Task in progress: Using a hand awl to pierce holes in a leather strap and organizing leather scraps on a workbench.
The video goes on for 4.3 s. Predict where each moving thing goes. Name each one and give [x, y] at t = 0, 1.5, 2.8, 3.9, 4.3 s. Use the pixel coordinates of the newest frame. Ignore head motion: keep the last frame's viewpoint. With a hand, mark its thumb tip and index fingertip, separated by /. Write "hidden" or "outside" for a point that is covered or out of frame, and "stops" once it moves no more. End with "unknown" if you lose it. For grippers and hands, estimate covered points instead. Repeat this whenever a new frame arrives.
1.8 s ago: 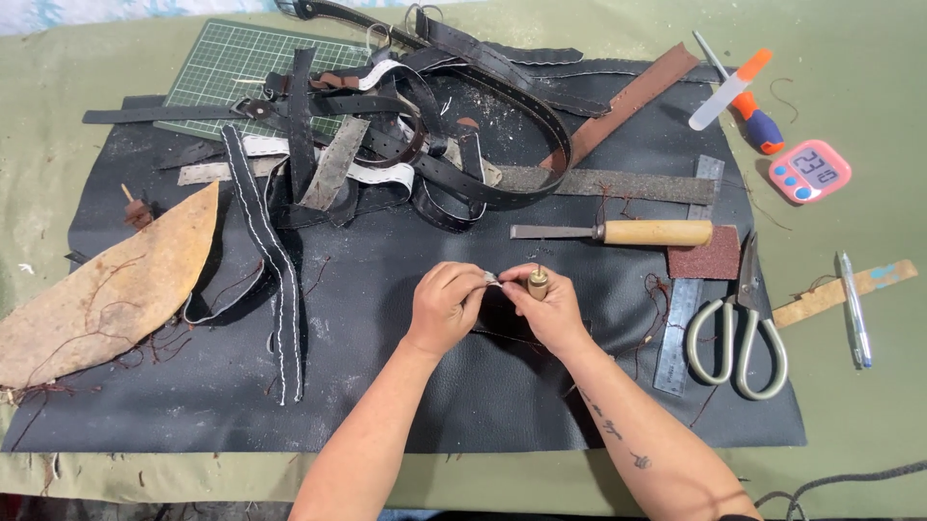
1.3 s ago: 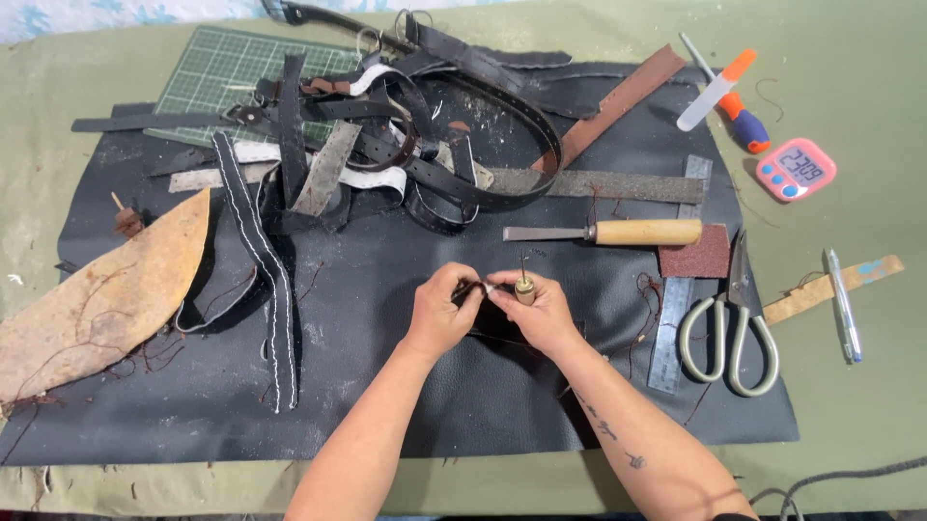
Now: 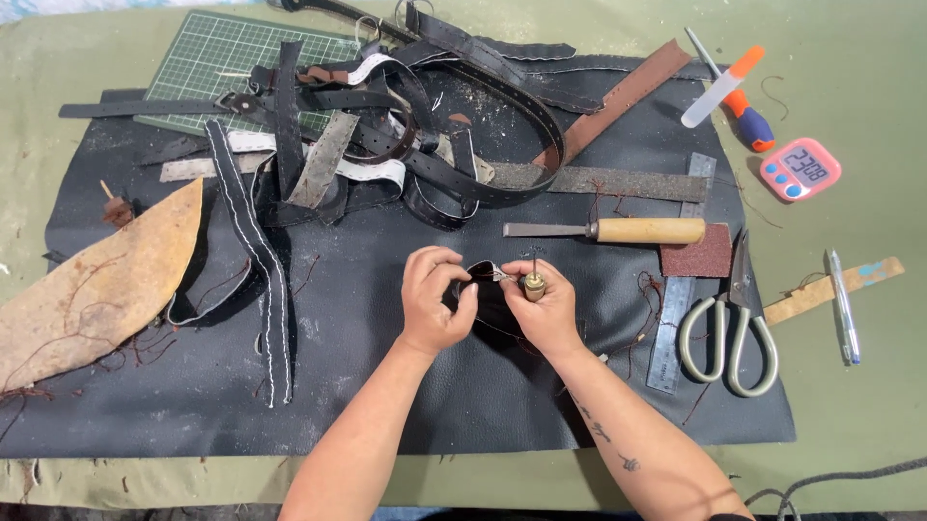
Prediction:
left hand: [476, 279]/[465, 281] [470, 268]/[469, 263] [462, 260]/[476, 268] [481, 275]/[490, 269] [466, 265]/[474, 259]

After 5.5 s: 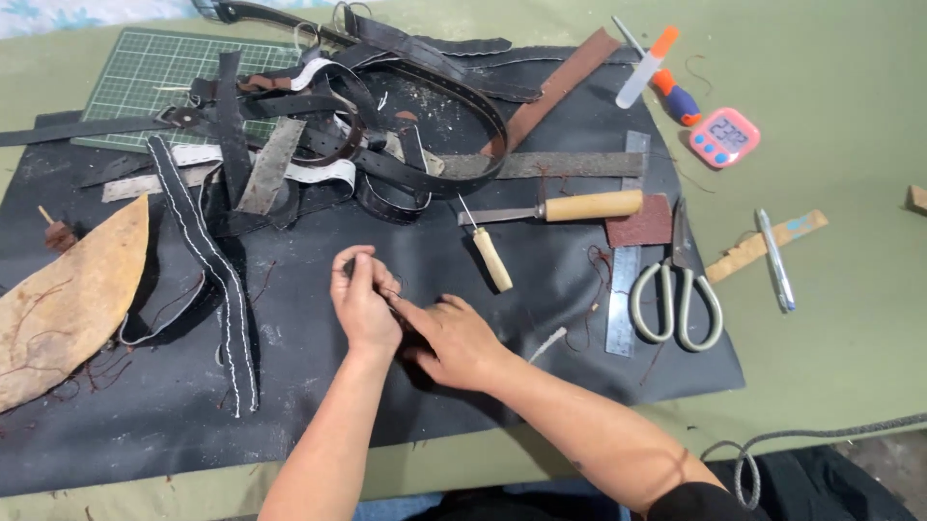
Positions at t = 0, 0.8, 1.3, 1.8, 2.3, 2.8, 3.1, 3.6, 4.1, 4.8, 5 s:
black leather strap with pale edge: [403, 321] [428, 375] [384, 227] [355, 113] stops
black strap with white stitching: [217, 268] [217, 268] [217, 268] [217, 268] [217, 268] [221, 280] [280, 271] [292, 274] [264, 294] [7, 516] [118, 468]
small black leather loop: hidden hidden hidden hidden hidden hidden [271, 366] [271, 366] [271, 366] [271, 366] [289, 371]
left hand: [362, 255]/[366, 251] [336, 358]/[345, 358] [292, 217]/[294, 224] [337, 278]/[312, 256] [265, 342]/[246, 317] [260, 350]/[260, 329] [348, 323]/[336, 293] [427, 317]/[426, 283] [364, 306]/[372, 307] outside [90, 437]/[60, 432]
right hand: [412, 354]/[395, 301] [508, 370]/[500, 328] [475, 229]/[482, 202] [503, 322]/[524, 275] [529, 341]/[544, 309] [530, 319]/[535, 301] [461, 324]/[442, 311] [448, 305]/[442, 290] [479, 279]/[468, 282] [284, 398]/[269, 363] [289, 384]/[290, 379]

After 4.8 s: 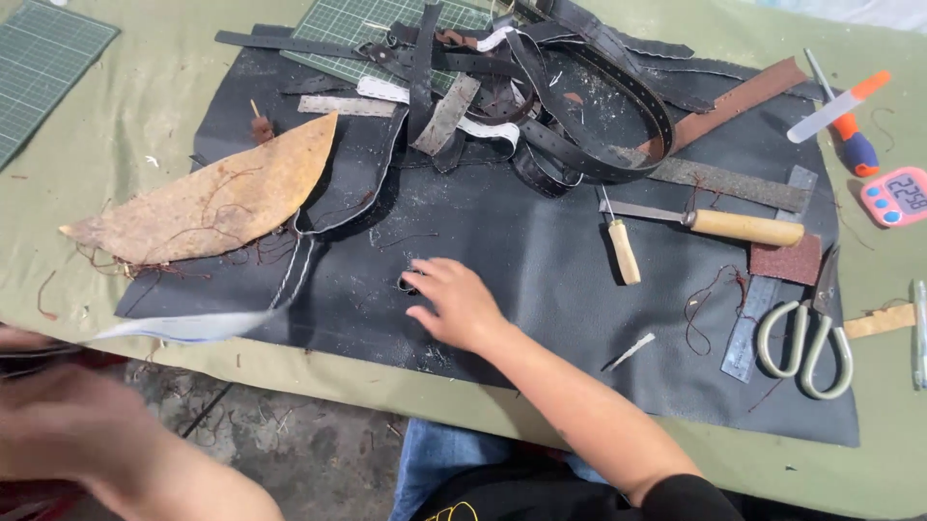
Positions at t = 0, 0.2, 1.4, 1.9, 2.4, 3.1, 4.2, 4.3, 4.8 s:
black strap with white stitching: [232, 321] [288, 307] [478, 266] [486, 259] [489, 253] [475, 263] [465, 271] [461, 270] [444, 276]
small black leather loop: [407, 284] [418, 290] [582, 230] [565, 239] [562, 244] stops
left hand: [19, 342]/[32, 323] [287, 285]/[271, 273] [559, 243]/[561, 244] [547, 233]/[548, 240] [554, 244]/[554, 248] [561, 247]/[560, 233] [565, 247]/[566, 237] [561, 244]/[562, 236] [556, 258]/[556, 249]
right hand: [415, 310]/[409, 277] [417, 301]/[417, 297] [590, 234]/[593, 213] [573, 250]/[574, 233] [570, 251]/[569, 223] [568, 238]/[568, 234] [570, 239]/[571, 235] [577, 234]/[581, 222] [432, 177]/[438, 136]

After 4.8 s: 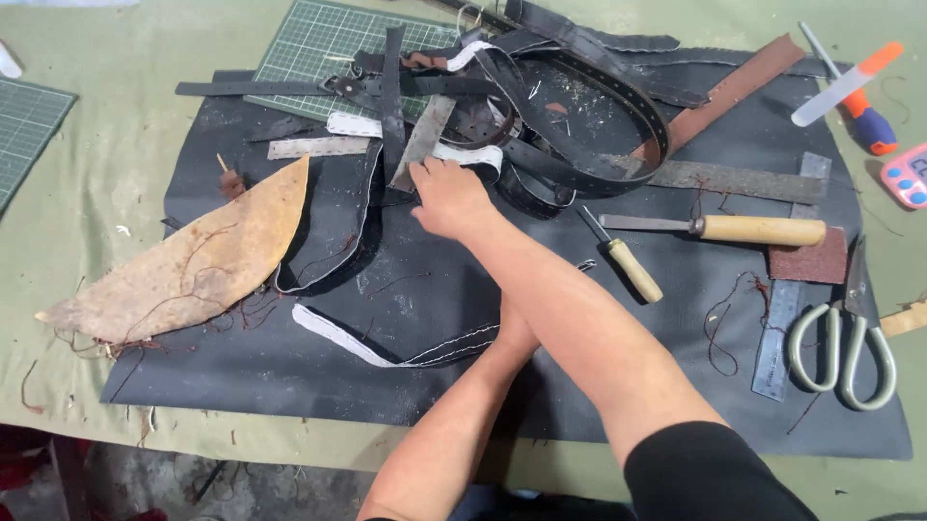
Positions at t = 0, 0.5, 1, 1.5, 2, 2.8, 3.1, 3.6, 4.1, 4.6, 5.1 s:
black strap with white stitching: [442, 350] [436, 349] [442, 351] [446, 349] [445, 349] [449, 350] [413, 358] [448, 354] stops
small black leather loop: [568, 278] [572, 279] [575, 280] [580, 285] [583, 287] [591, 294] [593, 297] [596, 300] hidden hidden hidden
long grey-backed leather strap: [319, 146] [455, 150] [571, 187] [569, 189] [572, 189] [526, 211] [432, 320] [462, 24] [466, 4] stops
wooden-handled chisel: [720, 227] [720, 227] [720, 227] [720, 227] [720, 227] [720, 227] [768, 300] [748, 311] [716, 306] stops
black belt with punched holes: [656, 136] [656, 136] [656, 136] [656, 136] [656, 136] [656, 136] [656, 136] [656, 136] [656, 136] [674, 123] [708, 101]
left hand: [561, 285]/[560, 275] [568, 281]/[567, 279] [564, 281]/[574, 268] [569, 283]/[578, 272] [571, 284]/[580, 274] [583, 288]/[582, 281] [526, 278]/[530, 269] [587, 293]/[586, 285] [589, 292]/[590, 285] [590, 293]/[591, 287] [591, 296]/[591, 294]
right hand: [419, 215]/[420, 170] [501, 147]/[506, 141] [700, 222]/[707, 213] [659, 254]/[671, 241] [628, 264]/[637, 248] [597, 227]/[613, 188] [489, 343]/[460, 313] [574, 35]/[612, 1] [537, 199]/[532, 189] [562, 169]/[562, 133] [599, 100]/[576, 64]

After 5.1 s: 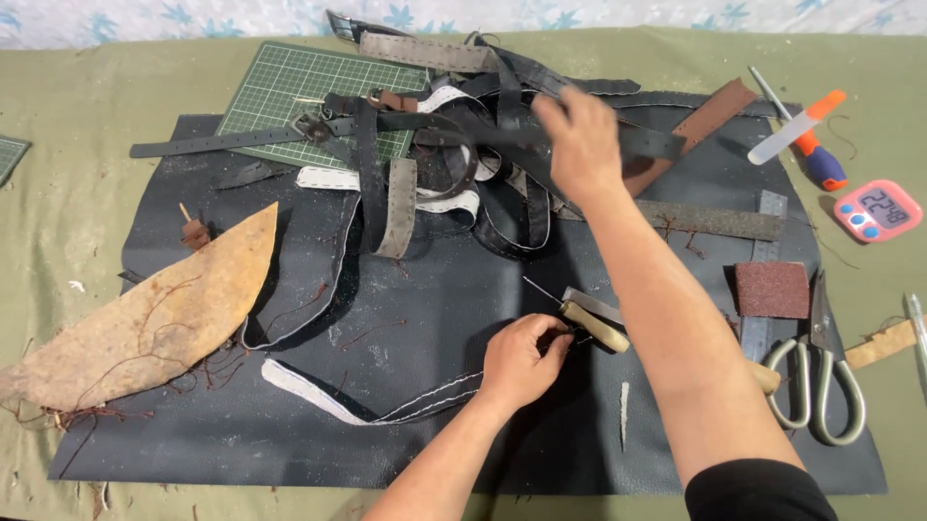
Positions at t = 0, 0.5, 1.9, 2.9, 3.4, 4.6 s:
long grey-backed leather strap: [432, 54] [432, 54] [426, 49] [391, 62] hidden hidden
folded black and grey strap: [398, 208] [398, 208] [398, 208] [398, 208] [398, 208] [512, 74]
white-backed stitched strap: [329, 178] [329, 178] [329, 178] [329, 178] [329, 178] [548, 94]
white strap with brown buckle end: [436, 98] [436, 98] [426, 114] [482, 75] [517, 49] hidden
coiled dark belt with brown lining: [450, 181] [450, 181] hidden [420, 104] [447, 55] [435, 58]
right hand: [565, 143]/[542, 110] [519, 191]/[529, 171] [432, 156]/[436, 135] [468, 110]/[437, 106] [484, 111]/[487, 112] [542, 79]/[595, 46]

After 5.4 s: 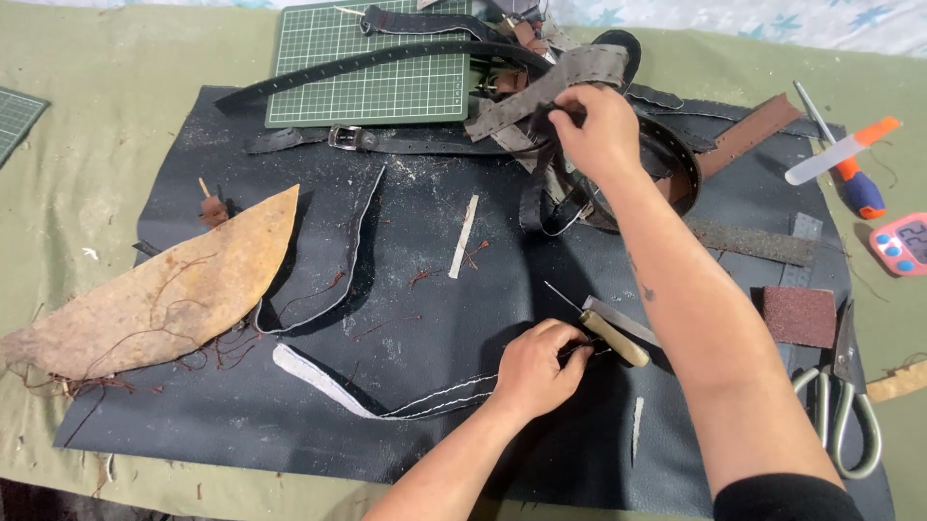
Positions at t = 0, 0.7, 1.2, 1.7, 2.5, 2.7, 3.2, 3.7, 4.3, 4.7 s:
black strap with white stitching: [437, 401] [434, 398] [435, 396] [410, 406] [438, 397] [437, 398] [433, 400] [458, 395] stops
wooden-handled chisel: [649, 336] [649, 336] [649, 336] [649, 336] [707, 365] [705, 364] [712, 368] stops
tan leaf-shaped leather piece: [177, 292] [177, 292] [177, 292] [177, 292] [177, 292] [177, 292] [177, 292] [179, 299] [8, 159] [458, 238]
folded black and grey strap: [543, 90] [509, 109] stops
left hand: [586, 349]/[584, 345] [584, 354]/[585, 343] [586, 357]/[587, 346] [579, 353]/[581, 342] [589, 355]/[586, 346] [590, 354]/[587, 345] [576, 349]/[573, 333] [300, 285]/[239, 268] outside [418, 295]/[453, 271]
right hand: [553, 119]/[554, 108] [602, 304]/[608, 297] [590, 329]/[597, 310] [630, 340]/[636, 336] [794, 408]/[800, 405] [752, 390]/[759, 386] [625, 349]/[629, 334] [620, 344]/[625, 332] stops

